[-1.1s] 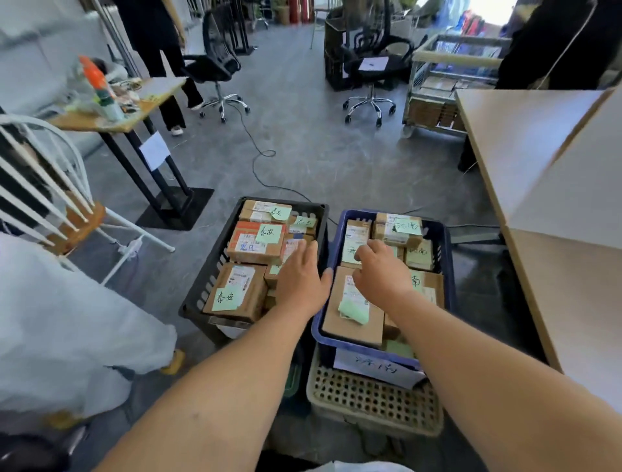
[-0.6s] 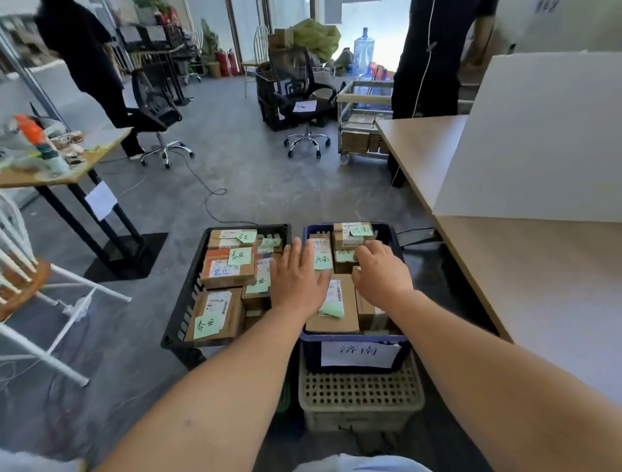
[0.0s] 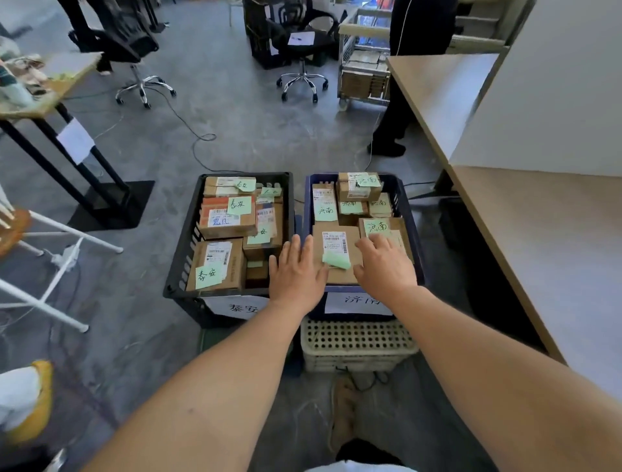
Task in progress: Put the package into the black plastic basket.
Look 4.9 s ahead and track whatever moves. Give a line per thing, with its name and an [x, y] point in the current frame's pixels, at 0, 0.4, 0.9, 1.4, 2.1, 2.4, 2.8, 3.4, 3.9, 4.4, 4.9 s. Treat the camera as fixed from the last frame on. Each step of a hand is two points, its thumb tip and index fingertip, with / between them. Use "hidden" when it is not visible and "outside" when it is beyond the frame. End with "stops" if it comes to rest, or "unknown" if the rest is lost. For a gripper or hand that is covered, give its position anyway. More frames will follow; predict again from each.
small taped cardboard box with green note: [360, 186] [360, 186] [360, 186] [360, 186] [360, 186] [360, 186] [360, 186] [361, 185] [373, 195] [360, 196] [381, 190]
left hand: [325, 261]/[306, 230] [300, 237]/[284, 214] [246, 249]/[229, 232] [242, 264]/[229, 245] [222, 226]/[219, 212] [230, 222]/[220, 210] [298, 204]/[289, 187] [351, 187]/[347, 175] [362, 197]/[360, 186] [349, 199]/[334, 187] [372, 199]/[370, 185]
right hand: [356, 261]/[358, 239] [331, 229]/[328, 214] [283, 235]/[281, 225] [267, 247]/[262, 234] [254, 222]/[244, 212] [258, 219]/[250, 204] [325, 206]/[322, 200] [380, 184]/[377, 179] [389, 199]/[386, 191] [370, 207]/[379, 187] [384, 200]/[387, 192]

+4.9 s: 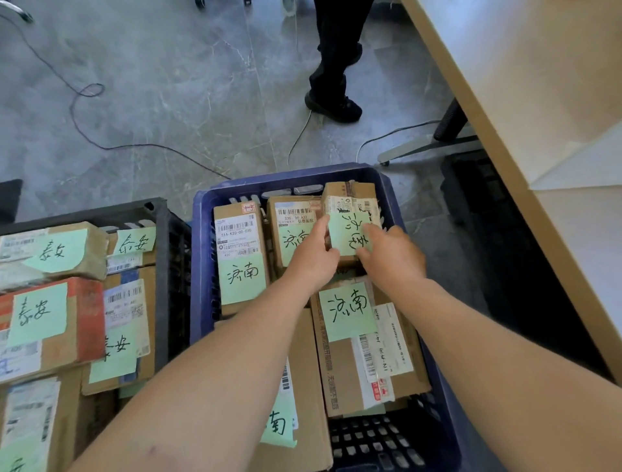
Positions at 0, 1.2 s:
left hand: [335, 246]/[328, 209] [324, 356]/[319, 299]
right hand: [361, 242]/[366, 218] [334, 362]/[337, 303]

